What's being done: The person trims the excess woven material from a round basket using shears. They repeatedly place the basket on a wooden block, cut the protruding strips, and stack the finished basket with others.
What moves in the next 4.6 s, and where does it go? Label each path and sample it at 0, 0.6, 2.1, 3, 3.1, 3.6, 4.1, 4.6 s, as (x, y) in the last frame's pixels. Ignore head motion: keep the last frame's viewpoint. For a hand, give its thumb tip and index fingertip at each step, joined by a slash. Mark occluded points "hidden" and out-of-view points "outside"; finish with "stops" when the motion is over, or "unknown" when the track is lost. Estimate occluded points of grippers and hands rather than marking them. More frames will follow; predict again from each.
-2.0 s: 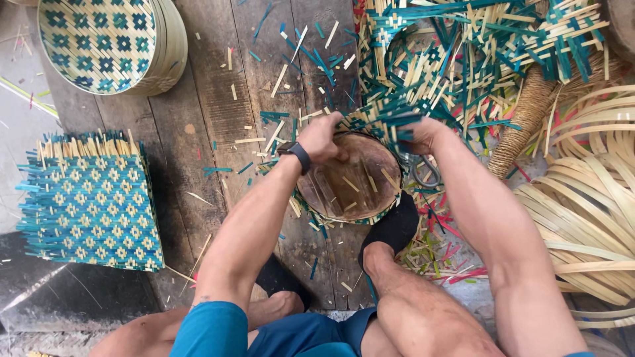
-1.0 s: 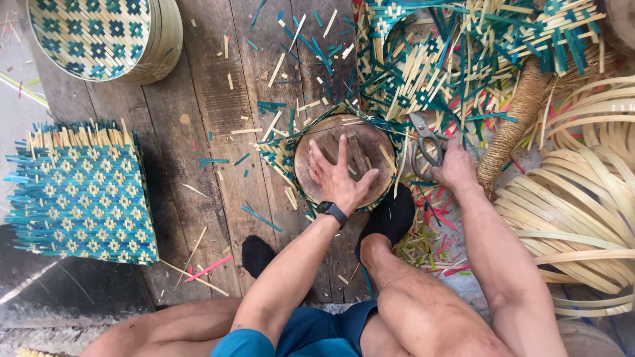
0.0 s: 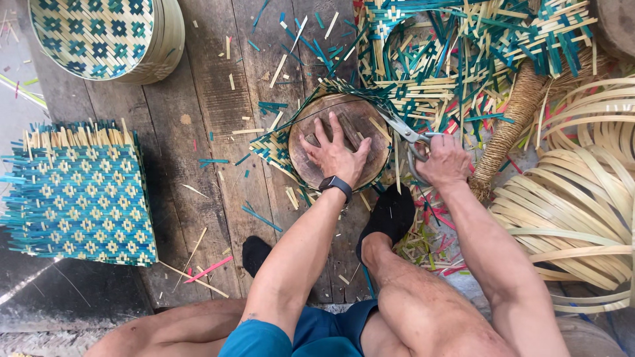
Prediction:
metal shears: (412, 138) (400, 123) (400, 119) (389, 120) (396, 123) (391, 124) stops
round wooden block with two battens: (339, 142) (341, 144) (334, 153) (332, 158) stops
round teal woven basket: (337, 142) (339, 144) (335, 153) (332, 158) stops
left hand: (370, 144)/(333, 113) (369, 156)/(347, 115) (344, 179)/(335, 125) (327, 190)/(354, 140) (357, 192)/(339, 123) (341, 191)/(348, 144) (342, 185)/(325, 135) (346, 184)/(342, 142)
right hand: (421, 149)/(434, 146) (407, 132)/(426, 120) (414, 127)/(424, 120) (410, 124)/(419, 116) (418, 130)/(428, 121) (415, 139)/(425, 123) (411, 130)/(421, 123) (409, 133)/(423, 125)

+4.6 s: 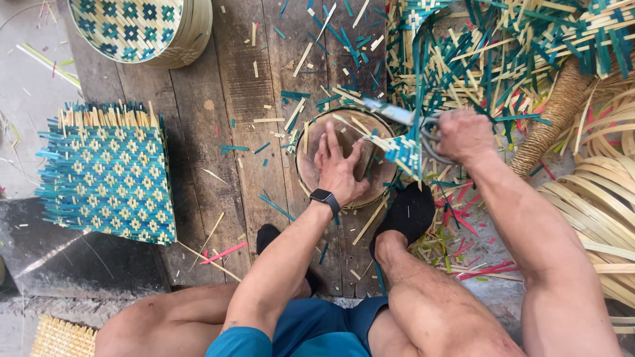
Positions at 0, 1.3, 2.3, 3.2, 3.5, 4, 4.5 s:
metal shears: (413, 120) (404, 128) (532, 64) (458, 117) stops
bunch of woven offcuts: (476, 55) (476, 55) (503, 12) (518, 44) stops
left hand: (365, 182)/(364, 140) (364, 186)/(355, 131) (369, 175)/(322, 133) (360, 114)/(358, 107) (342, 102)/(335, 103) (306, 142)/(299, 139) (305, 175)/(307, 184)
right hand: (434, 133)/(449, 126) (425, 139)/(434, 127) (514, 81)/(568, 73) (393, 147)/(398, 149) (396, 154)/(402, 153) (387, 178)/(390, 176) (390, 173)/(395, 176)

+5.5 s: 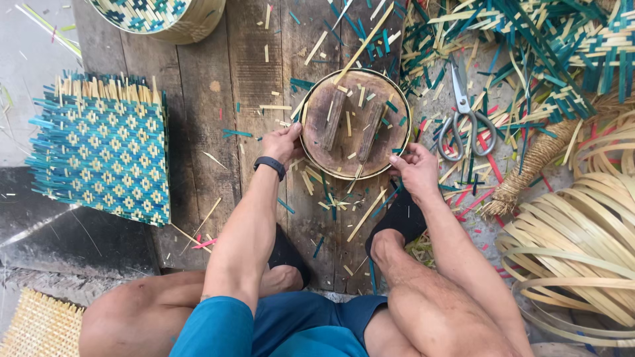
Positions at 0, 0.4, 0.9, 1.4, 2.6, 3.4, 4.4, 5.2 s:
round wooden block with two battens: (354, 124) (357, 128) (390, 130) (468, 127) (458, 141) (456, 136) (369, 142) (297, 153)
round teal woven basket: (354, 124) (357, 128) (375, 121) (319, 121) outside outside outside outside
left hand: (298, 126)/(303, 129) (302, 124)/(308, 131) (361, 166)/(340, 127) (260, 129)/(280, 123) (168, 30)/(178, 14) (164, 24)/(171, 5) (323, 124)/(333, 121) (142, 159)/(135, 157)
right hand: (393, 157)/(399, 148) (389, 152)/(420, 134) (375, 145)/(388, 123) (483, 139)/(475, 118) (443, 155)/(507, 134) (443, 155)/(507, 132) (443, 134)/(418, 121) (435, 155)/(427, 156)

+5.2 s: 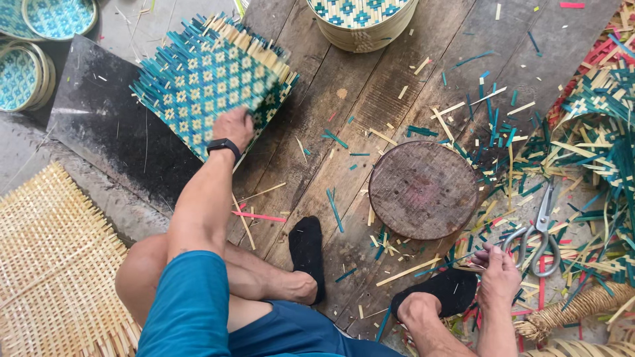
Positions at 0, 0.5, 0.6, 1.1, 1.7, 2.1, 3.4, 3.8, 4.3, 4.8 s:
square teal woven mat: (213, 89) (374, 62) (457, 127) (445, 179) (451, 179) (459, 168) stops
bamboo hoop: hidden hidden hidden hidden hidden outside (446, 351) (451, 340) (479, 237) (489, 213)
left hand: (247, 113)/(241, 108) (325, 131)/(332, 114) (377, 200)/(403, 189) (376, 162)/(363, 145) (378, 154)/(365, 138) (376, 133)/(362, 115) (476, 197)/(430, 250) (463, 178)/(449, 240) (419, 140)/(428, 168) (426, 131)/(419, 156)
right hand: (495, 248)/(485, 245) (522, 231)/(503, 215) (524, 231)/(508, 215) (472, 223)/(473, 215) outside outside (445, 279)/(447, 273) (448, 255)/(458, 249) outside/(592, 250) outside/(589, 254)

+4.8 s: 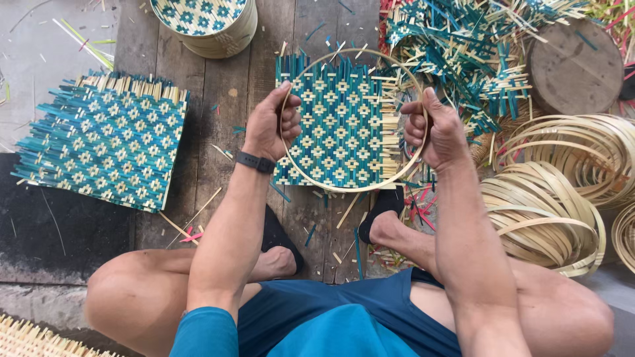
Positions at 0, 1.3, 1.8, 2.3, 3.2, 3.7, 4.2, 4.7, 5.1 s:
bamboo hoop: (354, 120) (334, 113) (326, 131) (320, 134) (321, 139) (325, 138) (330, 137) (331, 138) (332, 132)
left hand: (287, 85)/(292, 106) (268, 94)/(277, 100) (282, 133)/(278, 125) (277, 134)/(272, 130) (278, 137)/(274, 132) (300, 106)/(295, 93) (321, 87)/(319, 86) stops
right hand: (433, 89)/(414, 113) (389, 116)/(391, 106) (367, 129)/(371, 123) (362, 133)/(365, 129) (365, 137)/(370, 133) (327, 180)/(321, 129) (320, 181)/(310, 142) (303, 179)/(307, 144) (304, 168)/(305, 144)

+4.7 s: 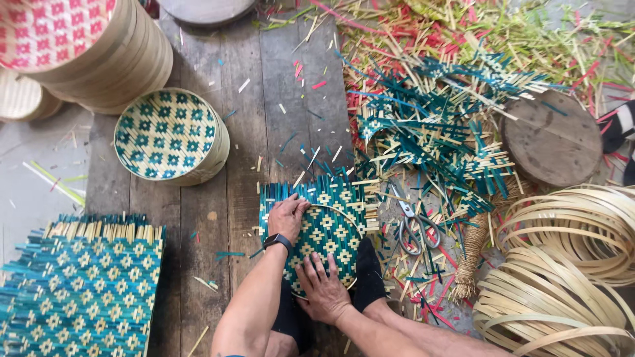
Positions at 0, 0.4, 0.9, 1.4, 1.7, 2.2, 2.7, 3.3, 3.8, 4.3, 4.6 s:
square teal woven mat: (317, 233) (317, 233) (317, 233) (316, 251) (315, 251) (315, 253) (314, 254) (314, 258) (315, 252) (312, 252) (310, 258)
bamboo hoop: (321, 252) (321, 246) (317, 251) (317, 260) (317, 260) (318, 261) (318, 262) (318, 265) (319, 258) (313, 257) (312, 262)
left hand: (306, 202)/(303, 199) (306, 203)/(303, 199) (304, 206)/(303, 203) (305, 211)/(304, 217) (307, 208)/(305, 215) (309, 211)/(305, 213) (309, 209)/(304, 218) (308, 214)/(303, 220) (281, 232)/(277, 229) (274, 234)/(267, 234) (267, 239)/(266, 251)
right hand: (298, 300)/(298, 264) (297, 288)/(295, 265) (294, 282)/(295, 262) (322, 210)/(322, 209) (333, 215)/(338, 215) (328, 209)/(333, 206) (325, 206)/(329, 213) (340, 215)/(340, 224) (288, 212)/(301, 212) (280, 211)/(302, 213) (275, 218)/(301, 214)

